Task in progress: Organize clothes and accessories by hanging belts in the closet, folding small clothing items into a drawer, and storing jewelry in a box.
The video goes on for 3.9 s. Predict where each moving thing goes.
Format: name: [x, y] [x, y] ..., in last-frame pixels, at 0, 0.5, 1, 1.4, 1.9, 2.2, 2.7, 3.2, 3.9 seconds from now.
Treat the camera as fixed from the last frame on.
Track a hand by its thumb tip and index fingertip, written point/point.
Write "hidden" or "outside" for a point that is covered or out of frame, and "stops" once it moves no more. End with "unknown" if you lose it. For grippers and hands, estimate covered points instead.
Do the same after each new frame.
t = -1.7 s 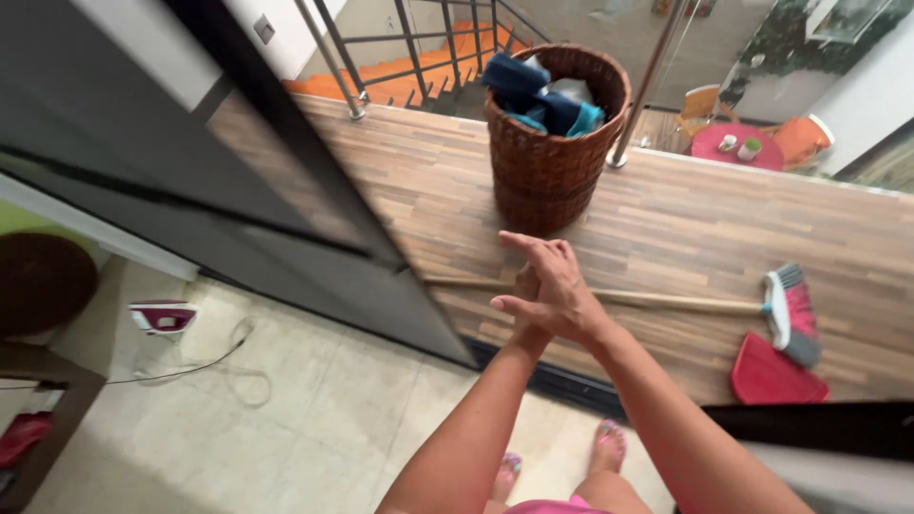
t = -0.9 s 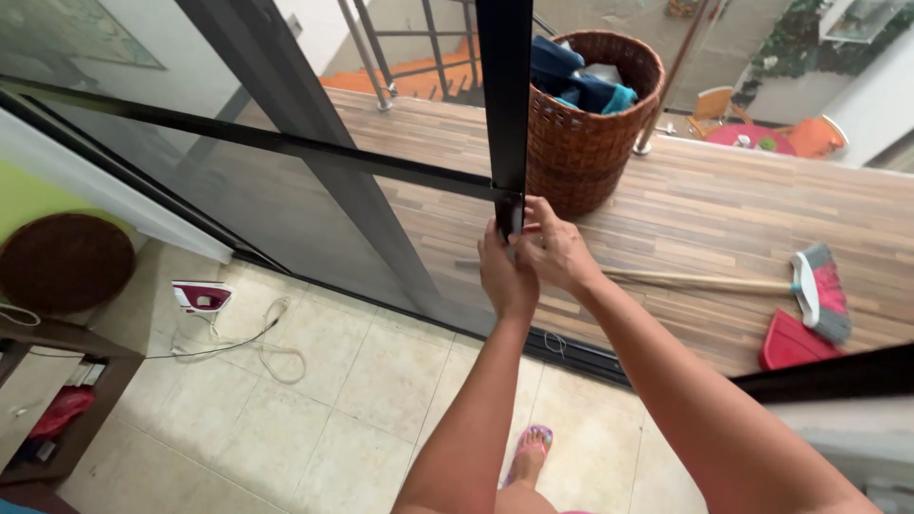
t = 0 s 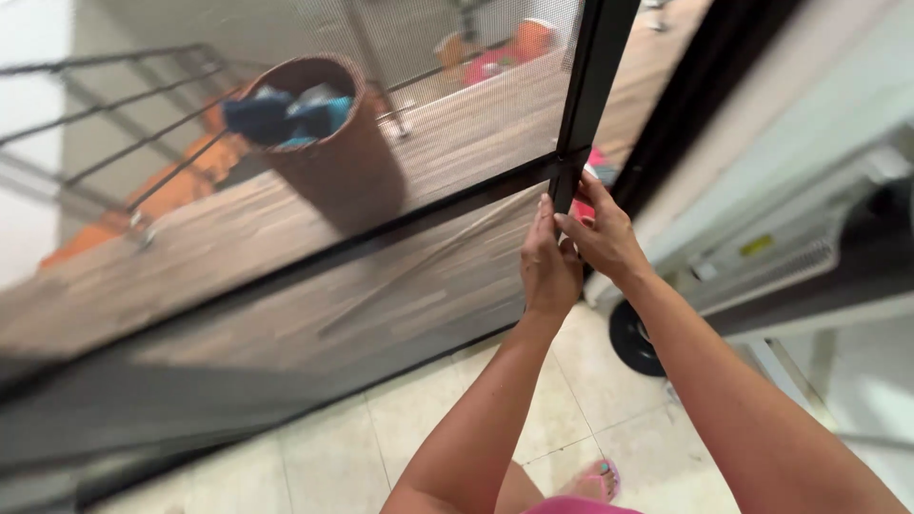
black-framed sliding screen door: [328, 257] [476, 241] [383, 195] stops
light gray garment: hidden hidden [689, 360] [689, 360] [689, 360] [689, 360] [678, 374] [700, 385] [788, 388]
left hand: [564, 236]/[541, 191] [659, 216]/[661, 197] [747, 379]/[757, 355] [772, 428]/[785, 410] [725, 371]/[731, 366] [699, 365]/[705, 362] [651, 380]/[654, 375] [679, 391]/[684, 388] [821, 361]/[813, 355]
right hand: [557, 216]/[578, 164] [668, 234]/[682, 189] [742, 360]/[753, 332] [774, 411]/[793, 391] [757, 364]/[772, 353] [736, 363]/[749, 355] [700, 390]/[709, 383] [714, 403]/[722, 396] [827, 405]/[838, 401]

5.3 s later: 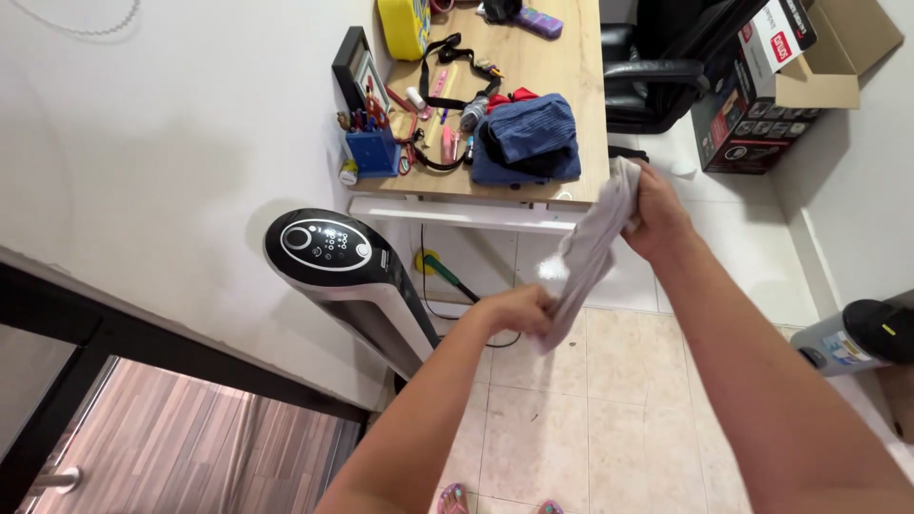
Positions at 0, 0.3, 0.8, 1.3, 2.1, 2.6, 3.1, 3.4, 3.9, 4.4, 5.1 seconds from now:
light gray garment: [588, 250] [524, 248] [514, 244] [526, 215] [548, 102] [533, 108] [532, 104] [540, 107] stops
gray striped socks: [474, 111] [474, 111] [474, 111] [474, 111] [474, 111] [474, 111] [474, 111] [482, 113] [532, 116] [531, 125] [523, 118]
left hand: [546, 332]/[558, 327] [462, 269]/[468, 264] [464, 252]/[466, 239] [474, 210]/[482, 210] [532, 139]/[541, 130] [529, 139]/[507, 123] [526, 133]/[508, 123] [502, 137]/[496, 136] [537, 128]/[542, 115] [542, 143]/[546, 113] [545, 127]/[539, 122]
right hand: [625, 166]/[614, 160] [579, 271]/[588, 264] [549, 263]/[571, 261] [574, 184]/[567, 187] [549, 114]/[544, 74] [526, 152]/[529, 123] [534, 163]/[542, 131] [539, 159]/[548, 125] [553, 168]/[550, 146] [551, 156]/[551, 132] [550, 156]/[540, 130]

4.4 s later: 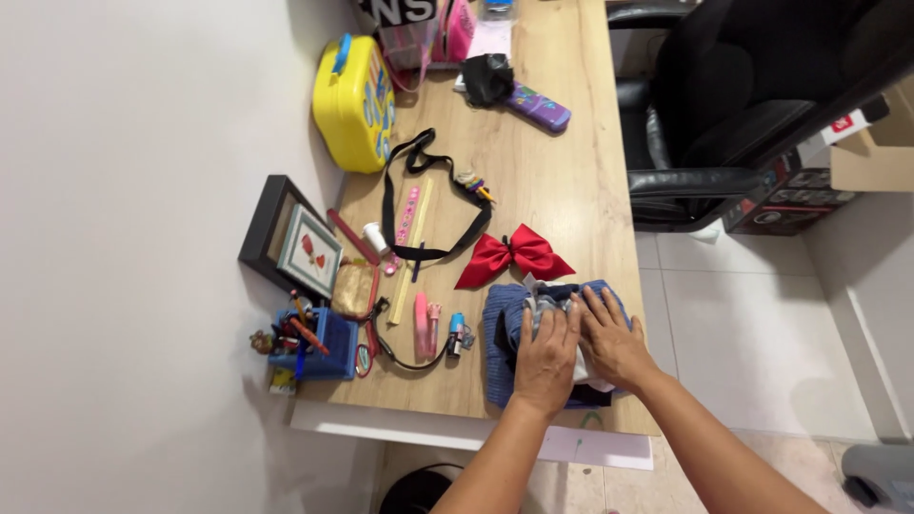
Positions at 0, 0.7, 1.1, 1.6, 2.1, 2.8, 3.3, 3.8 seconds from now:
gray striped socks: [550, 311] [540, 317] [541, 337] [541, 337] hidden hidden hidden hidden
purple pencil case: [537, 107] [537, 107] [537, 107] [537, 107] [537, 107] [481, 110] [440, 129] [374, 161]
black strap: [436, 198] [436, 198] [436, 198] [436, 198] [436, 198] [436, 198] [399, 225] [372, 249]
red satin bow: [513, 257] [513, 257] [513, 257] [513, 257] [513, 257] [513, 257] [513, 257] [459, 246]
left hand: [567, 346]/[574, 303] [575, 331]/[563, 315] [646, 310]/[637, 288] [641, 206]/[635, 191] [533, 152]/[524, 133] [469, 177]/[461, 166] [444, 232]/[423, 243] [405, 247]/[381, 242]
right hand: [574, 336]/[574, 297] [575, 347]/[559, 303] [650, 320]/[629, 286] [648, 213]/[632, 188] [534, 141]/[523, 117] [492, 163]/[475, 129] [464, 176]/[442, 150] [416, 219]/[386, 195]

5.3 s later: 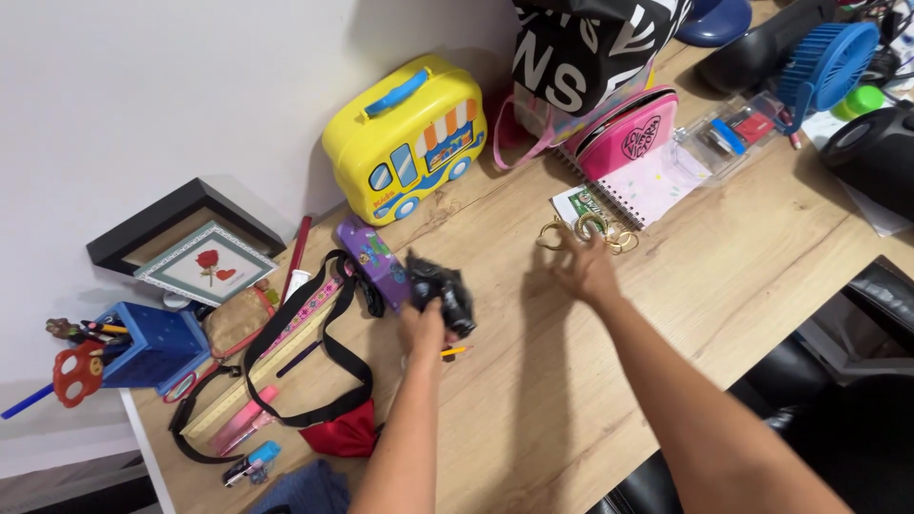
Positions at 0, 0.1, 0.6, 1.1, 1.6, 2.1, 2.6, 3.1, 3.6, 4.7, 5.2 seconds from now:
crumpled black plastic bag: [440, 293] [404, 300] [356, 341] [356, 341] [356, 341] [356, 341] [356, 341] [356, 341] [356, 341] hidden hidden
bunch of gold hoop earrings: [588, 234] [584, 236] [525, 254] [541, 274] [523, 292] [528, 323] [541, 353] [494, 397] [503, 443] outside outside
small white and green packet: [577, 206] [577, 206] [522, 230] [534, 250] [520, 262] [555, 287] [560, 330] [564, 336] [557, 401] outside outside
left hand: [437, 296]/[425, 296] [405, 308]/[388, 310] [470, 285]/[474, 244] [533, 290]/[536, 274] [524, 292]/[518, 286] [536, 314]/[531, 308] [543, 342]/[538, 335] [493, 389]/[493, 376] [505, 434]/[508, 418] outside outside
right hand: [551, 260]/[549, 250] [548, 265]/[560, 227] [569, 250]/[558, 232] [567, 278]/[572, 269] [563, 269]/[549, 274] [561, 297]/[555, 299] [553, 349]/[553, 344] [565, 376]/[569, 348] [561, 417]/[561, 402] outside outside

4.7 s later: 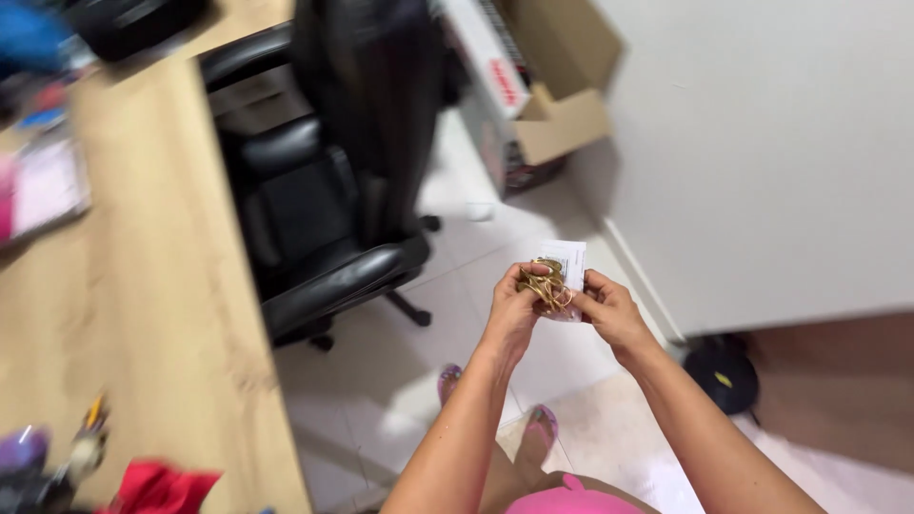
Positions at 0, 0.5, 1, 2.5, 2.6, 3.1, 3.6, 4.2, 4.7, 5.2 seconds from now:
bunch of gold hoop earrings: [544, 284] [649, 317] [742, 362] [793, 401] [789, 401] [820, 411] [910, 422] outside outside outside
small white and green packet: [564, 271] [679, 311] [797, 392] [812, 432] [811, 398] hidden hidden hidden hidden hidden
left hand: [545, 283]/[543, 270] [645, 312]/[658, 298] [745, 359]/[761, 348] [786, 397]/[814, 395] [783, 396]/[810, 393] [821, 407]/[844, 403] outside outside outside outside
right hand: [569, 289]/[560, 279] [675, 332]/[671, 317] [800, 408]/[795, 392] [810, 445]/[831, 455] [811, 442]/[838, 456] [850, 436]/[836, 424] outside/[905, 413] outside outside outside

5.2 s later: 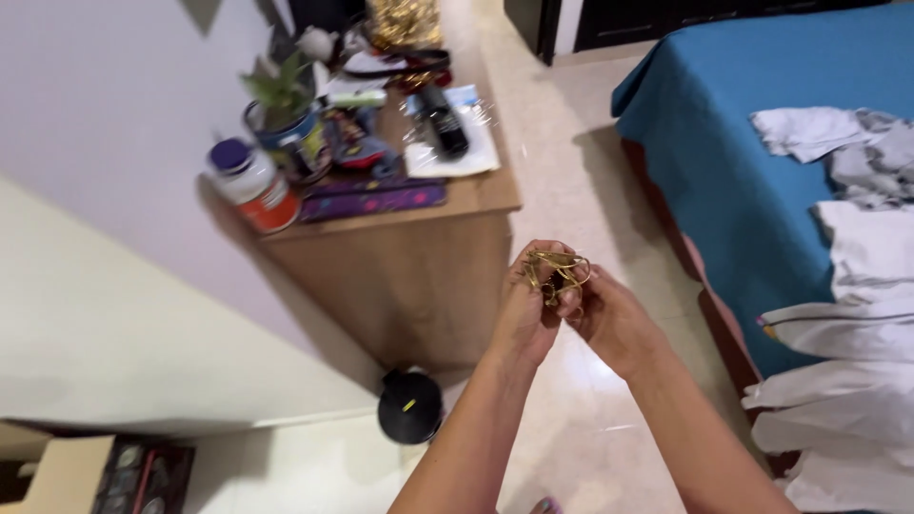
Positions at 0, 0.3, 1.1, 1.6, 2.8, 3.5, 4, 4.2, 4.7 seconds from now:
bunch of gold hoop earrings: [554, 274] [580, 156] [467, 26] outside outside outside outside outside outside
shiny gold pouch: [406, 23] [406, 23] [406, 23] [406, 23] [364, 24] outside outside outside [322, 22]
left hand: [550, 251]/[561, 254] [580, 134]/[588, 130] [464, 24]/[464, 8] outside [338, 5]/[335, 4] outside outside outside outside
right hand: [592, 271]/[582, 275] [603, 189]/[594, 191] [482, 13]/[465, 16] outside outside outside outside outside outside

